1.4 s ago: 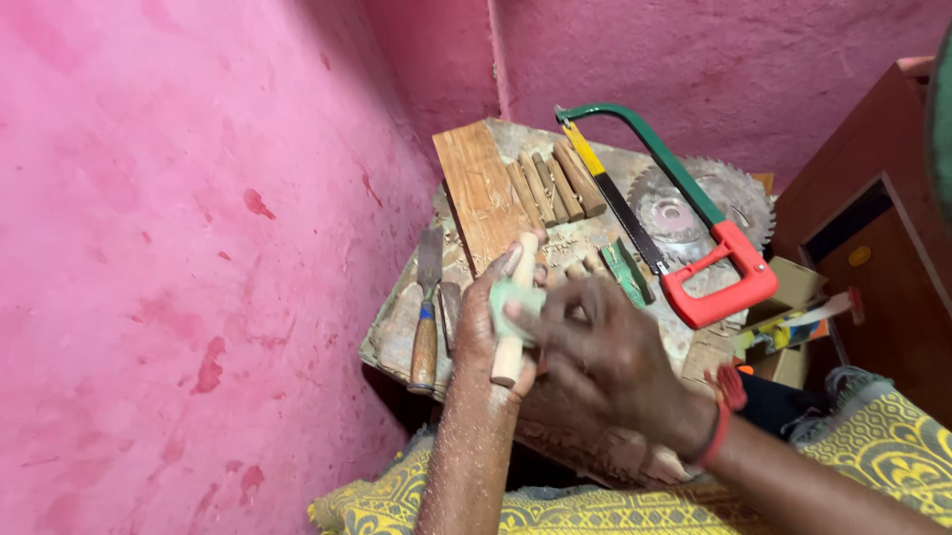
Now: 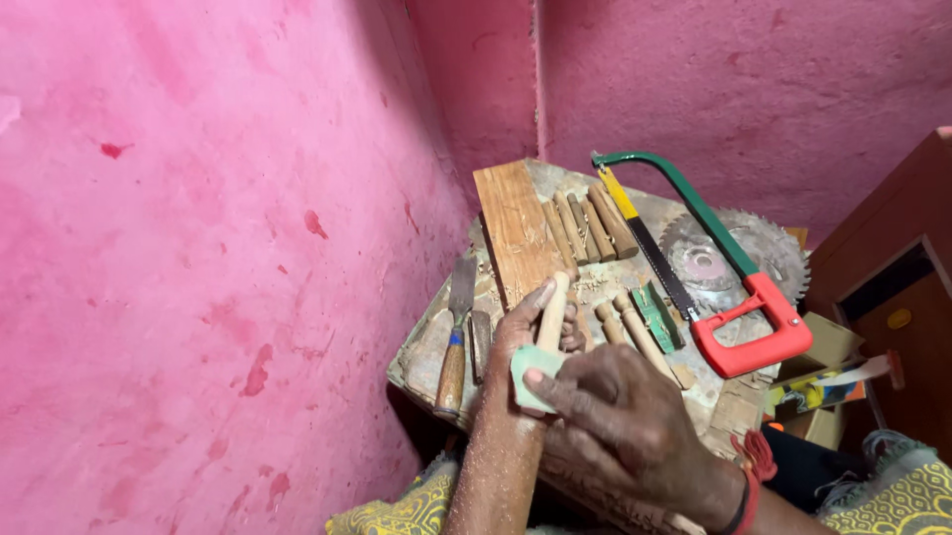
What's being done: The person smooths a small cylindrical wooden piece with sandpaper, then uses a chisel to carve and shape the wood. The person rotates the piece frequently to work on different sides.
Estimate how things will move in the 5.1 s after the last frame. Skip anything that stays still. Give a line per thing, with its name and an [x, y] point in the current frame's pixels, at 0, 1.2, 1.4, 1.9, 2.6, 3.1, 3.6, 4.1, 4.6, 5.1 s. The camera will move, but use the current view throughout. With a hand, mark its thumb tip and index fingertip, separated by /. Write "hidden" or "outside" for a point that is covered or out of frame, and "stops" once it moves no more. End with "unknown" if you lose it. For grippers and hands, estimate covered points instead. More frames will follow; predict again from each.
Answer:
green-backed brown sandpaper piece: [535, 377] [563, 310] [537, 363] [563, 319] [555, 334] [568, 315] [555, 365] [567, 325] [562, 331] [540, 371]
left hand: [546, 281]/[576, 272] [541, 289]/[569, 282] [548, 274]/[583, 265] [543, 296]/[581, 284] [551, 292]/[589, 283] [547, 290]/[585, 285] [561, 282]/[596, 275] [552, 296]/[575, 272] [550, 286]/[574, 271] [556, 293]/[581, 282]
right hand: [577, 395]/[544, 360] [585, 362]/[558, 320] [577, 387]/[552, 349] [587, 378]/[566, 331] [586, 391]/[563, 346] [587, 373]/[563, 329] [599, 396]/[566, 361] [581, 380]/[561, 334] [584, 377]/[559, 328] [564, 408]/[546, 364]

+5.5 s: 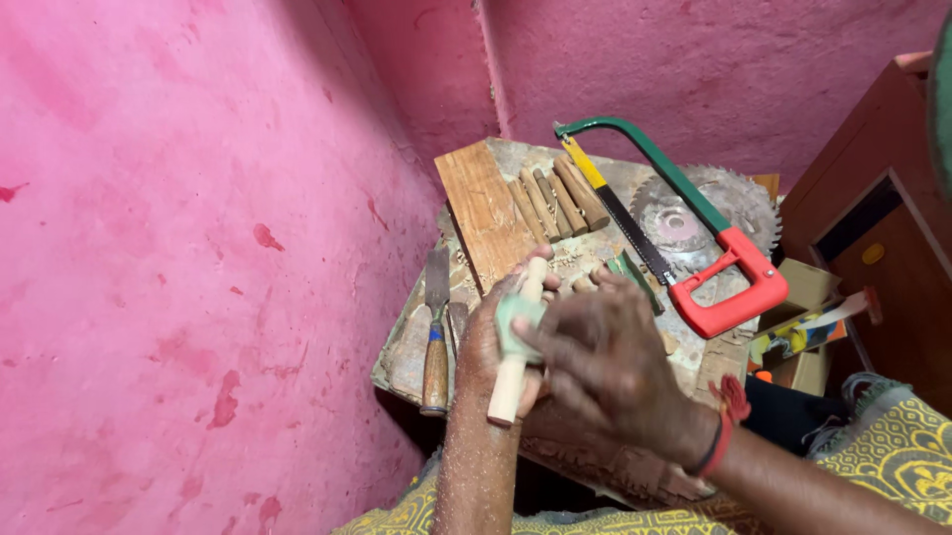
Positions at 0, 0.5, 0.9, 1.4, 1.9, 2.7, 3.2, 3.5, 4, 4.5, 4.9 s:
pale cylindrical wooden peg: [519, 342] [524, 347] [524, 350] [515, 344] [521, 348] [528, 350] [534, 348] [540, 358] [524, 336] [657, 207] [675, 217]
green-backed brown sandpaper piece: [519, 327] [534, 308] [528, 326] [507, 370] [529, 305] [551, 288] [611, 247] [594, 260] [539, 267] [461, 284] [580, 314]
left hand: [516, 275]/[544, 256] [515, 274]/[547, 258] [523, 280]/[551, 260] [513, 278]/[544, 257] [512, 272]/[546, 255] [509, 263]/[546, 249] [504, 256]/[549, 252] [541, 264]/[562, 270] [504, 261]/[506, 283] [449, 263]/[449, 268] [583, 310]/[556, 278]
right hand: [553, 376]/[519, 336] [558, 368]/[531, 318] [554, 374]/[521, 329] [538, 400]/[507, 350] [555, 362]/[520, 315] [595, 306]/[573, 278] [635, 252]/[620, 239] [619, 261]/[601, 248] [541, 344]/[526, 339] [668, 212]/[639, 237] [685, 214]/[664, 221]

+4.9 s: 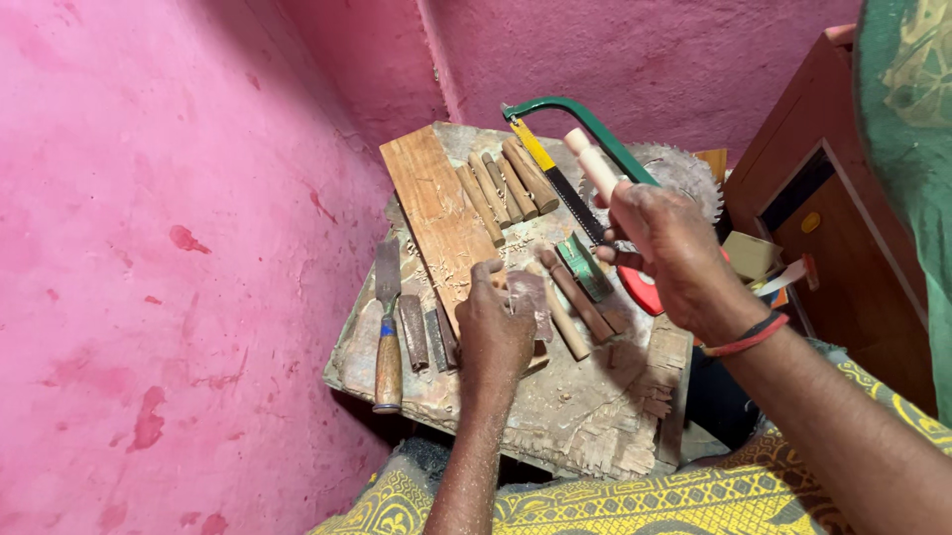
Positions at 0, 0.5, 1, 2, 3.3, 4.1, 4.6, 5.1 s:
pale cylindrical wooden peg: [614, 196] [509, 290] [365, 324] [404, 331] [379, 293] [390, 289] [381, 292] [421, 293]
green-backed brown sandpaper piece: [528, 302] [524, 314] [520, 327] stops
wooden-handled chisel with blue band: [387, 325] [387, 325] [387, 325] [428, 291] [398, 444] [449, 465] [479, 431] [547, 345]
left hand: [530, 298]/[502, 267] [479, 247]/[499, 249] [388, 327]/[364, 333] [429, 291]/[423, 299] [328, 268]/[354, 261] [333, 258]/[377, 247] [324, 264]/[369, 250] [396, 244]/[426, 229]
right hand: [623, 192]/[605, 202] [518, 293]/[511, 301] [512, 293]/[505, 314] [512, 293]/[500, 271] [489, 438]/[408, 417] [465, 414]/[487, 459] [494, 395]/[526, 432] [555, 289]/[517, 243]

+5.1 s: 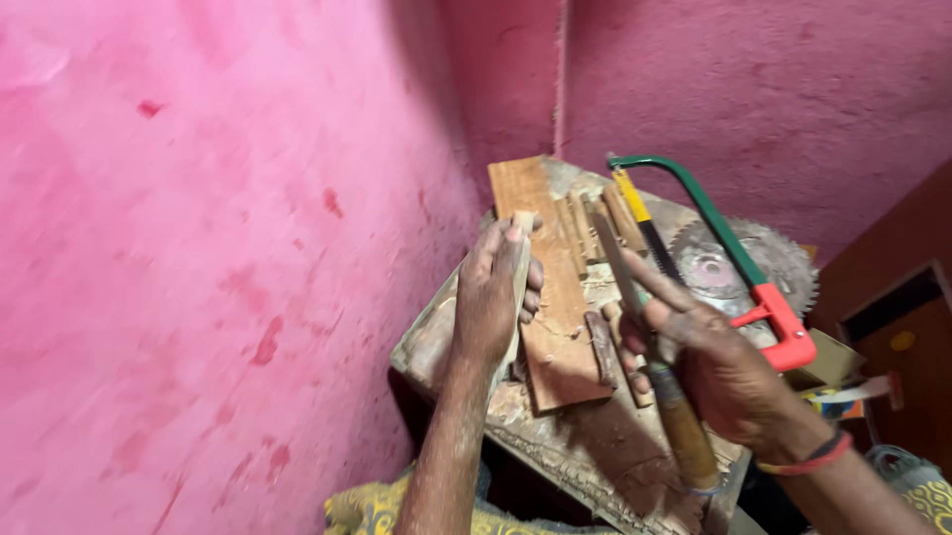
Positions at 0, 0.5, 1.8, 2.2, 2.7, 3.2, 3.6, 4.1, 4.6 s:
pale cylindrical wooden peg: [519, 282] [568, 280] [579, 246] [608, 321] [573, 308] [571, 249] [566, 247] [586, 253] [567, 307]
wooden-handled chisel with blue band: [652, 357] [643, 333] [630, 327] [749, 326] [619, 330] [615, 324] [620, 324] [665, 358] [655, 328]
left hand: [513, 232]/[537, 227] [565, 231]/[577, 204] [592, 248]/[591, 264] [626, 268]/[637, 258] [569, 251]/[567, 228] [569, 250]/[569, 233] [569, 251]/[564, 230] [619, 272]/[625, 273] [566, 249]/[574, 235]
right hand: [659, 310]/[621, 262] [622, 317]/[614, 260] [606, 311]/[609, 262] [762, 224]/[766, 179] [609, 315]/[609, 263] [603, 319]/[604, 264] [604, 310]/[604, 260] [658, 238]/[643, 241] [639, 293]/[633, 247]

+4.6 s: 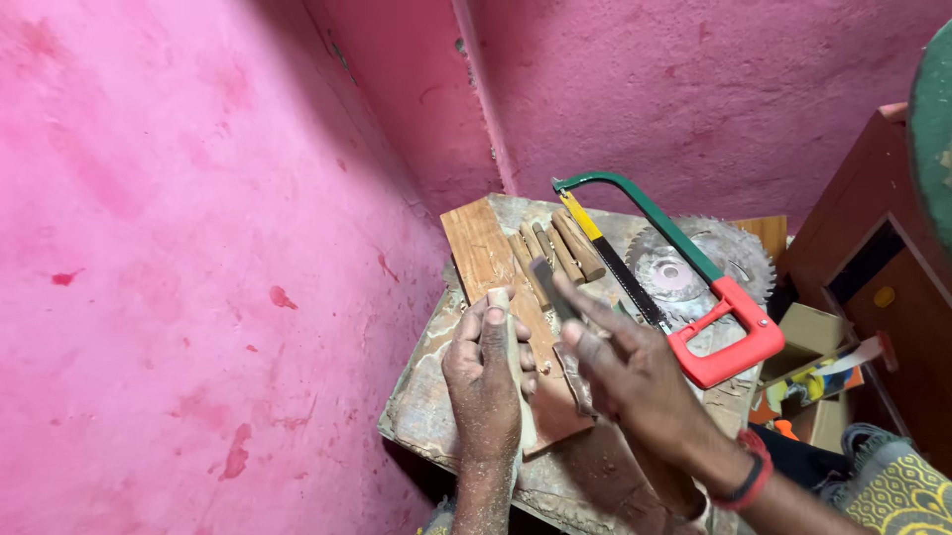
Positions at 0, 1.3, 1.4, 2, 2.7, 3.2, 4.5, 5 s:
pale cylindrical wooden peg: [515, 369] [498, 309] [499, 310] [505, 323] [501, 339] [480, 336] [530, 315] [549, 341]
wooden-handled chisel with blue band: [602, 372] [568, 381] [571, 381] [594, 415] [672, 375] [608, 432] [631, 455] [650, 432]
left hand: [500, 315]/[510, 295] [498, 319]/[492, 293] [499, 318]/[496, 295] [507, 318]/[509, 299] [501, 324]/[509, 317] [481, 317]/[484, 303] [527, 323]/[525, 294] [559, 337]/[560, 320]
right hand: [577, 342]/[568, 294] [543, 368]/[535, 314] [539, 366]/[535, 312] [551, 356]/[542, 305] [669, 260]/[647, 290] [578, 335]/[564, 367] [583, 341]/[574, 386] [666, 270]/[646, 304]

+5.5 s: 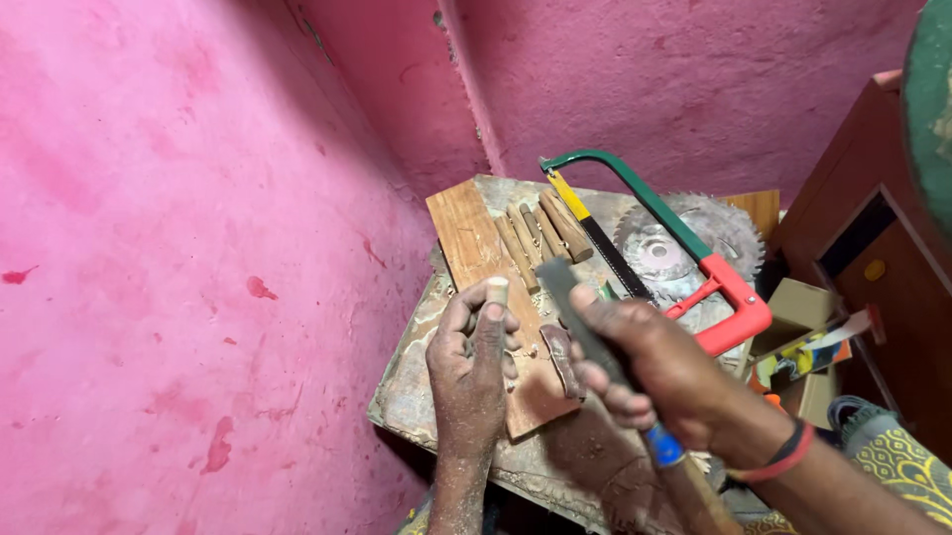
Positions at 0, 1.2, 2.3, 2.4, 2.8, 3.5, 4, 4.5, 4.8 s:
pale cylindrical wooden peg: [497, 305] [516, 331] [509, 304] [501, 312] [490, 327] [494, 326] [555, 344] [483, 324] [487, 333]
wooden-handled chisel with blue band: [643, 410] [628, 426] [734, 329] [691, 374] [616, 437] [611, 441] [679, 311] [621, 435] [618, 437]
left hand: [499, 306]/[504, 286] [556, 330]/[514, 272] [521, 294]/[513, 274] [516, 301]/[508, 280] [504, 316]/[495, 289] [504, 325]/[491, 291] [563, 338]/[553, 323] [497, 314]/[487, 290] [500, 319]/[489, 289]
right hand: [603, 293]/[602, 355] [579, 316]/[558, 348] [736, 186]/[726, 232] [658, 249]/[652, 294] [562, 316]/[570, 381] [556, 322]/[561, 377] [648, 178]/[649, 218] [560, 317]/[573, 371] [555, 322]/[569, 375]

